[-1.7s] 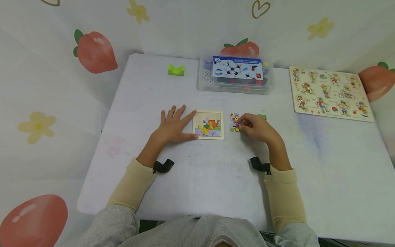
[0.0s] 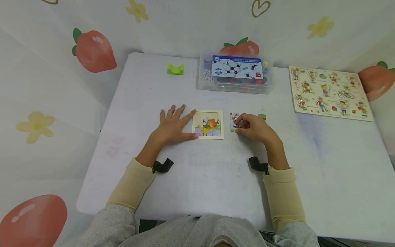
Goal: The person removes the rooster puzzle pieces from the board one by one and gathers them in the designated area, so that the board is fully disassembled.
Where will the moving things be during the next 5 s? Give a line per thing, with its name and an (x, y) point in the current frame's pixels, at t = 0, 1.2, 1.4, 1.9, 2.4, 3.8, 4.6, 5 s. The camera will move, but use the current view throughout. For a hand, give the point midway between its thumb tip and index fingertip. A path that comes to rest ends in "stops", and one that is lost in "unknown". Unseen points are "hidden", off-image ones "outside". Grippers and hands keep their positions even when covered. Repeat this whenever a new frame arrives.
green rooster wing puzzle piece: (207, 125) (207, 124) (207, 124) (207, 124) (208, 123) (209, 125) (230, 126) (242, 126)
right hand: (236, 128) (204, 125) (204, 125) (206, 123) (207, 121) (209, 121) (230, 122) (243, 122)

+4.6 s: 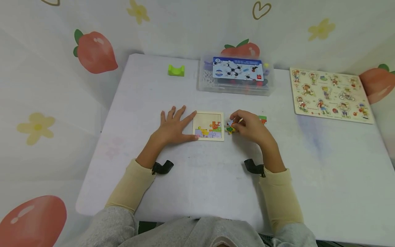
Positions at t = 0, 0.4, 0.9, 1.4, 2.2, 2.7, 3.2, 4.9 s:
green rooster wing puzzle piece: (230, 128) (242, 128) (248, 129) (249, 131) (248, 131) (248, 130) (248, 130) hidden
right hand: (230, 124) (244, 123) (249, 125) (250, 126) (249, 129) (249, 133) (249, 132) (219, 128)

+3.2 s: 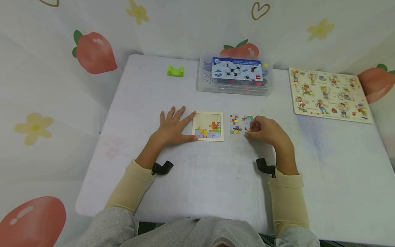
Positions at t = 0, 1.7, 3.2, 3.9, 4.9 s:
orange rooster tail puzzle piece: (215, 126) (215, 127) (224, 127) (244, 127) (261, 131)
right hand: (248, 132) (218, 128) (226, 127) (246, 125) (264, 129)

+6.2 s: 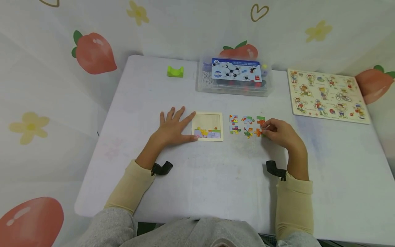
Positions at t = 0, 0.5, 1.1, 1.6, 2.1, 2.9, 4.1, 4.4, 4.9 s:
right hand: (263, 131) (262, 130) (260, 126) (238, 129) (214, 134) (201, 134) stops

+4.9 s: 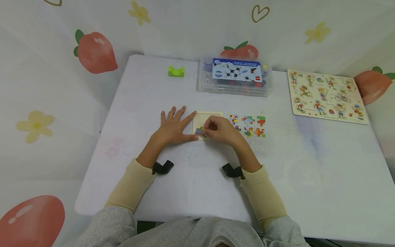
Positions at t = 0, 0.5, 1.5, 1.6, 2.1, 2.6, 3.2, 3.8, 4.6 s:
purple and yellow corner puzzle piece: (200, 131) (201, 129) (213, 133) (216, 134) (226, 139) (229, 142) (231, 147) stops
right hand: (203, 131) (205, 129) (219, 133) (221, 135) (229, 139) (232, 140) (233, 145) stops

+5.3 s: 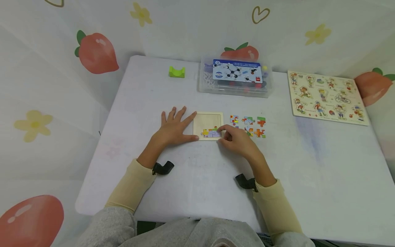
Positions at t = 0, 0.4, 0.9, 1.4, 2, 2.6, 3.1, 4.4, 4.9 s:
yellow rooster feet puzzle piece: (206, 133) (206, 133) (206, 133) (207, 133) (208, 135) (223, 135) (230, 136) (241, 140) (246, 144)
right hand: (219, 137) (211, 135) (207, 136) (208, 134) (211, 138) (225, 139) (231, 137) (243, 140) (247, 142)

